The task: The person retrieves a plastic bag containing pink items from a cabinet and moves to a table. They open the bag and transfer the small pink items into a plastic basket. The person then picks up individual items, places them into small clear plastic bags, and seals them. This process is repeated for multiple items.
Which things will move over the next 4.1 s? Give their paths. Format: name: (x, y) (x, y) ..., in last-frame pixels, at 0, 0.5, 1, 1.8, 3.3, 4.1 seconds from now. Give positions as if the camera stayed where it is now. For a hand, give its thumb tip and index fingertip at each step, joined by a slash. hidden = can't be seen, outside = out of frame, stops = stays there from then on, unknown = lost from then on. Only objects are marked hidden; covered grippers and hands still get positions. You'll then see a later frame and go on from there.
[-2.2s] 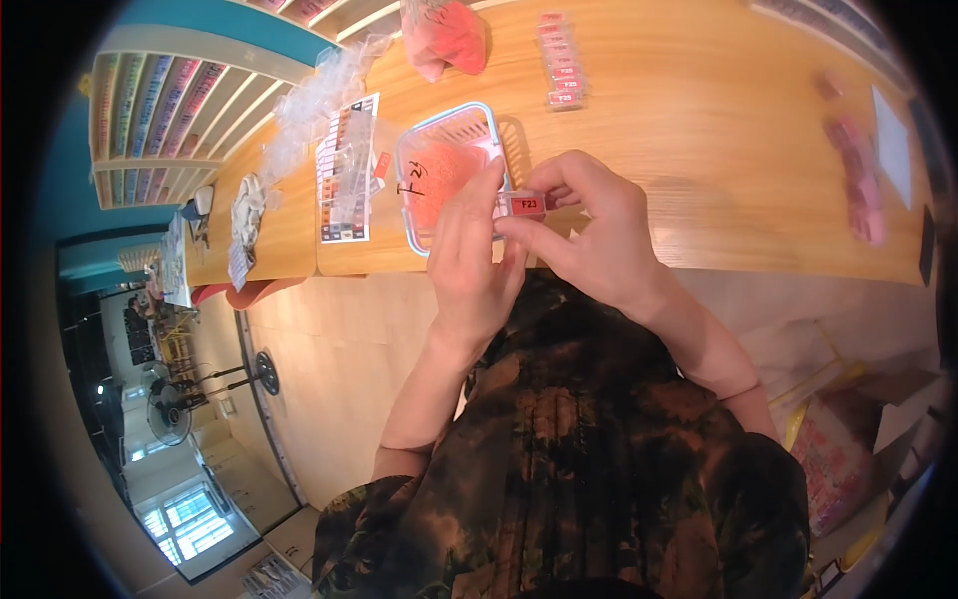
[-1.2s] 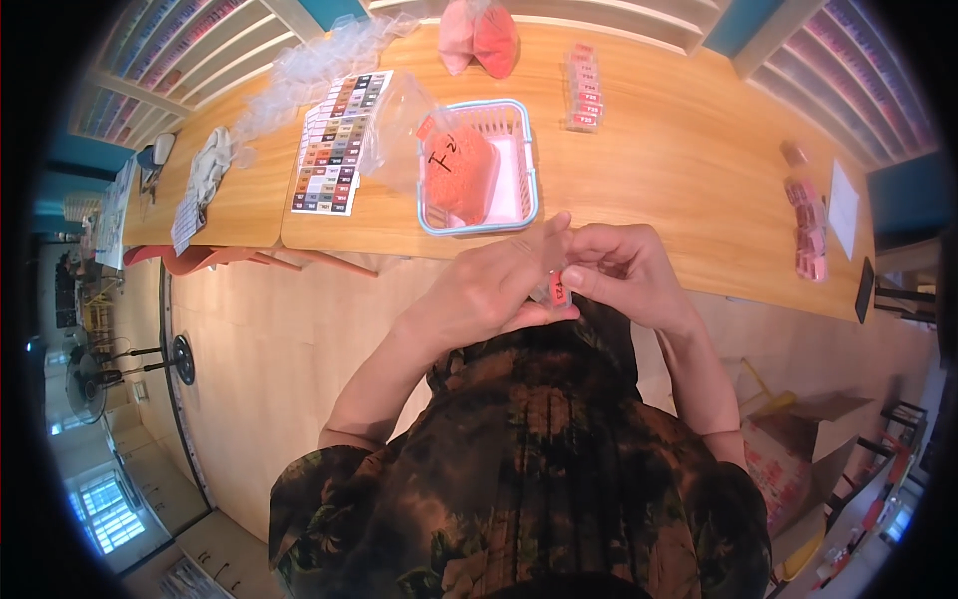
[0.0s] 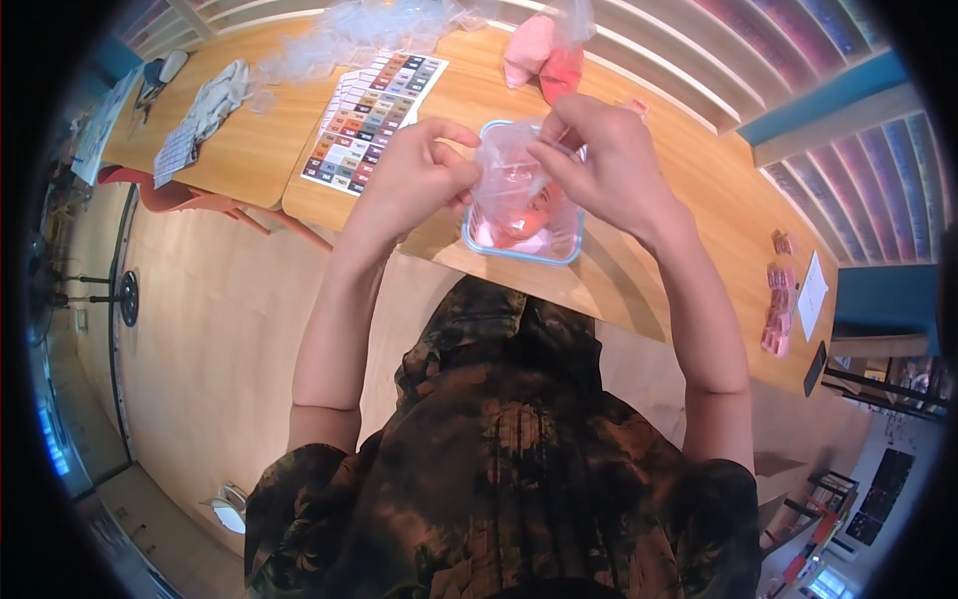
clear plastic bag of coral beads: (513, 192) (549, 204) (518, 201) (522, 199) stops
small clear box with red label: hidden hidden hidden (549, 192) (680, 252) (669, 258)
left hand: (484, 163)/(474, 145) (556, 184)/(543, 198) (513, 237)/(497, 212) (521, 238)/(498, 215) (679, 281)/(664, 229) (665, 261)/(653, 244)
right hand: (538, 147)/(557, 144) (570, 188)/(578, 184) (554, 200)/(557, 202) (583, 181)/(583, 189) (743, 240)/(715, 240) (688, 253)/(682, 248)

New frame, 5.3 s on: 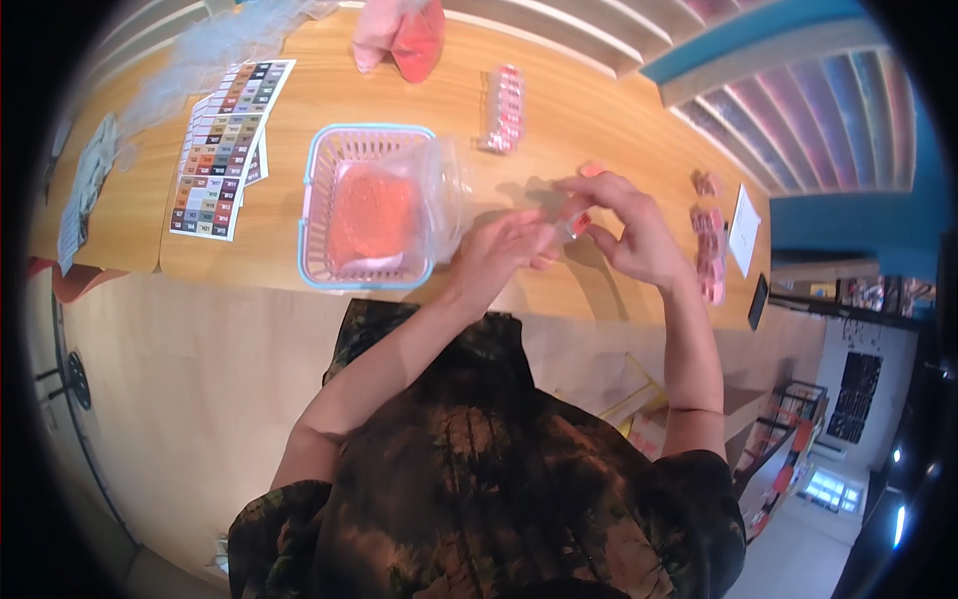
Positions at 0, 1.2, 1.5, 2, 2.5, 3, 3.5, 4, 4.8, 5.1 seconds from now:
small clear box with red label: (573, 225) (592, 303) (572, 305) (484, 185) (405, 192) (384, 212) (410, 200) (477, 176) (565, 251) (577, 254)
left hand: (549, 238)/(550, 223) (534, 264)/(554, 271) (551, 277)/(554, 266) (410, 259)/(366, 216) (384, 248)/(340, 182) (367, 235)/(332, 183) (379, 240)/(334, 186) (411, 265)/(360, 195) (570, 269)/(550, 219) (569, 255)/(560, 226)
right hand: (593, 223)/(567, 180) (568, 313)/(597, 273) (563, 301)/(572, 280) (515, 159)/(532, 172) (415, 177)/(434, 177) (398, 202)/(412, 192) (452, 183)/(466, 191) (514, 169)/(523, 182) (594, 244)/(588, 225) (582, 259)/(590, 240)

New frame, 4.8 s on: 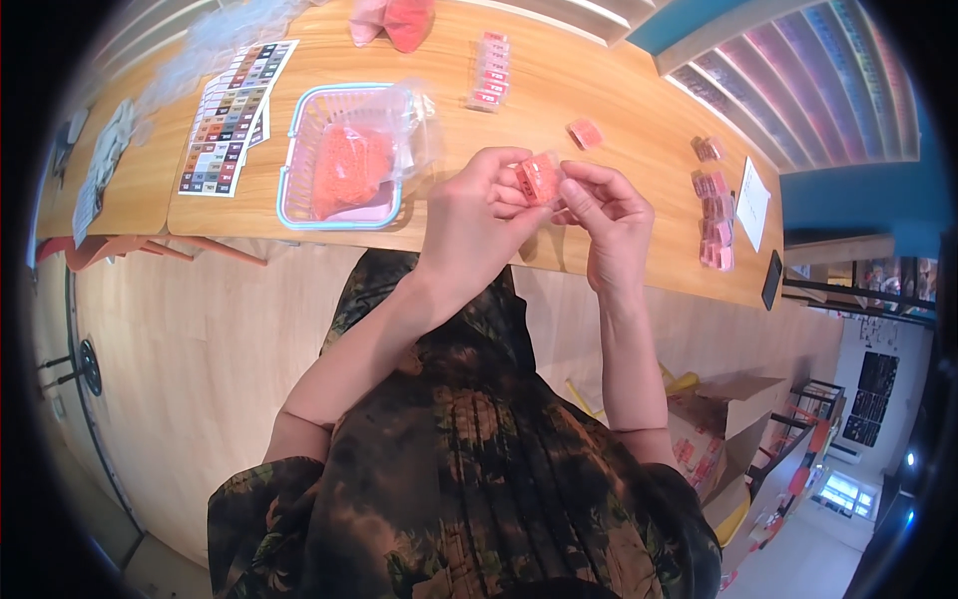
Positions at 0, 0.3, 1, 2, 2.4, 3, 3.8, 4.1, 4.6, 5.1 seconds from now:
clear plastic bag of coral beads: (361, 160) (361, 160) (361, 160) (361, 160) (361, 160) (361, 160) (353, 152) (355, 151) (338, 163) (332, 163)
small clear box with red label: (539, 180) (553, 190) hidden (595, 131) stops
small clear box with red label: (484, 100) (484, 100) (484, 100) (532, 180) (544, 212) (541, 210) (424, 112) (394, 128) (379, 147) (355, 169)
left hand: (549, 205)/(528, 158) (552, 196)/(543, 171) (504, 186)/(496, 169) (537, 186)/(525, 174) (541, 209)/(536, 197) (516, 169)/(517, 166) (362, 192)/(321, 171) (382, 195)/(362, 171) (381, 204)/(374, 192) (377, 217)/(343, 201)
right hand: (575, 181)/(569, 166) (566, 202)/(574, 183) (582, 95)/(598, 90) (529, 207)/(535, 158) (537, 231)/(547, 181) (546, 227)/(563, 186) (455, 95)/(470, 106) (424, 109)/(441, 120) (386, 157)/(393, 145) (371, 160)/(381, 151)

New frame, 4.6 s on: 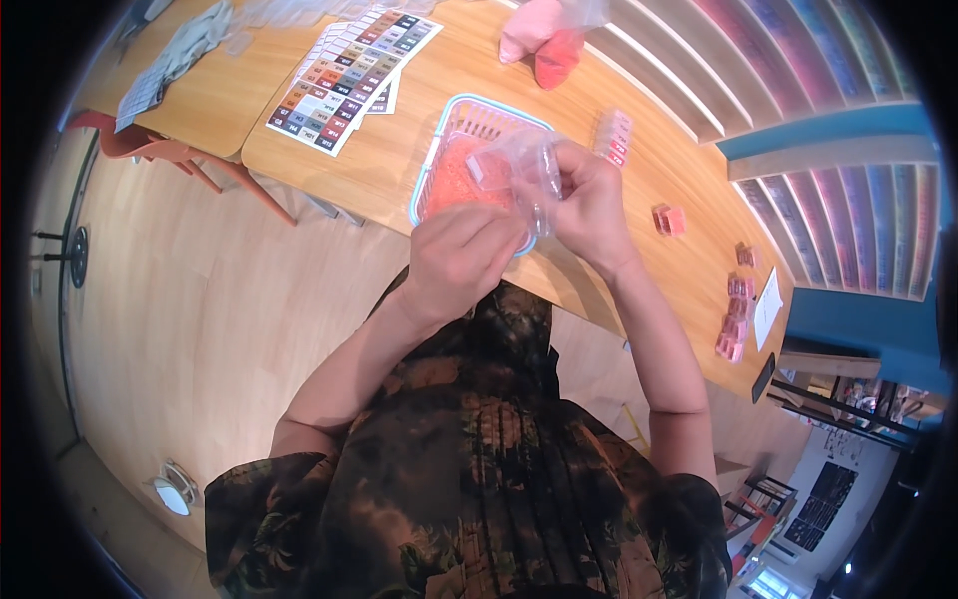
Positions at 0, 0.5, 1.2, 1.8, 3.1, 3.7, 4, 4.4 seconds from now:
small clear box with red label: (527, 180) (495, 189) (584, 174) (611, 247) (618, 263) (634, 272) stops
left hand: (515, 234)/(517, 222) (499, 241)/(477, 216) (522, 258)/(522, 239) (616, 264)/(611, 213) (610, 284)/(632, 235) (627, 281)/(637, 262) (633, 274)/(636, 264) (637, 271)/(643, 261)
right hand: (522, 189)/(532, 181) (505, 185)/(517, 181) (612, 186)/(616, 195) (633, 261)/(639, 244) (622, 273)/(626, 268) (650, 273)/(643, 267) (639, 281)/(645, 269) (644, 279)/(649, 268)

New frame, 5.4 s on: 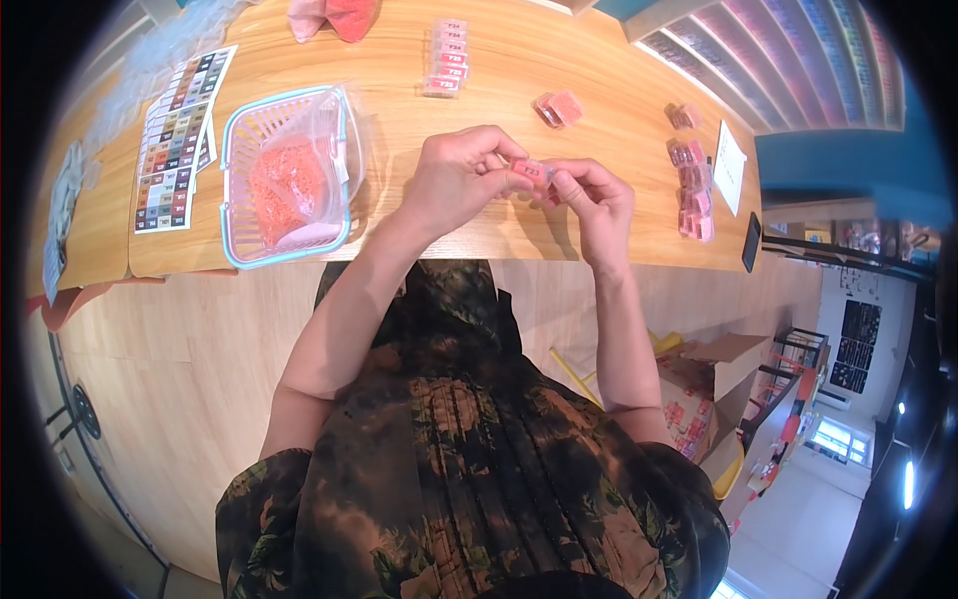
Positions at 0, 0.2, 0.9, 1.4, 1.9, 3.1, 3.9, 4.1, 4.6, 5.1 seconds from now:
small clear box with red label: (530, 172) (535, 180) (537, 167) (537, 168) (543, 166) (532, 164) (543, 158) (550, 172) (534, 167) (524, 175)
left hand: (526, 175)/(520, 164) (527, 183)/(525, 167) (533, 181)/(540, 160) (533, 178)/(542, 161) (541, 190)/(548, 146) (532, 193)/(537, 150) (533, 188)/(524, 141) (524, 193)/(510, 144) (529, 187)/(532, 158) (517, 181)/(523, 171)
right hand: (557, 173)/(546, 167) (560, 172)/(548, 178) (550, 185)/(558, 168) (548, 188)/(561, 165) (551, 180)/(561, 163) (527, 180)/(540, 152) (537, 170)/(565, 143) (543, 176)/(569, 159) (526, 175)/(551, 159) (523, 178)/(535, 176)

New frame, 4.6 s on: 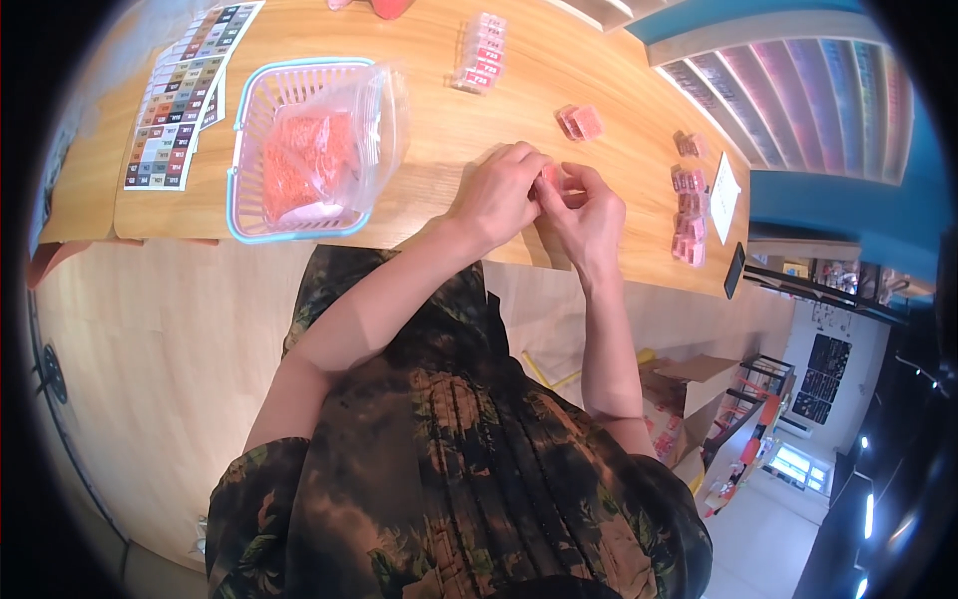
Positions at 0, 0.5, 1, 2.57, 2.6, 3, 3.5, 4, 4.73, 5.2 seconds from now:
small clear box with red label: (570, 123) (570, 123) (570, 123) (570, 123) (570, 123) (570, 123) (570, 123) (570, 123) (587, 85) (577, 61)
small clear box with red label: (587, 121) (587, 121) (587, 121) (587, 121) (587, 121) (587, 121) (587, 121) (587, 121) (596, 85) (591, 63)
small clear box with red label: (548, 175) (537, 182) (538, 180) (538, 179) (539, 179) (536, 180) (546, 181) (608, 123) (606, 87) (606, 70)
left hand: (539, 194)/(547, 166) (529, 187)/(536, 178) (533, 190)/(533, 180) (542, 196)/(523, 175) (544, 196)/(525, 174) (547, 196)/(525, 173) (536, 183)/(534, 164) (536, 178)/(532, 142) (530, 180)/(529, 160) (527, 178)/(528, 166)
right hand: (541, 182)/(565, 170) (537, 185)/(548, 184) (542, 187)/(552, 174) (547, 203)/(553, 179) (549, 202)/(555, 177) (552, 200)/(556, 179) (551, 195)/(564, 174) (600, 145)/(614, 136) (582, 93)/(603, 75) (592, 66)/(616, 44)

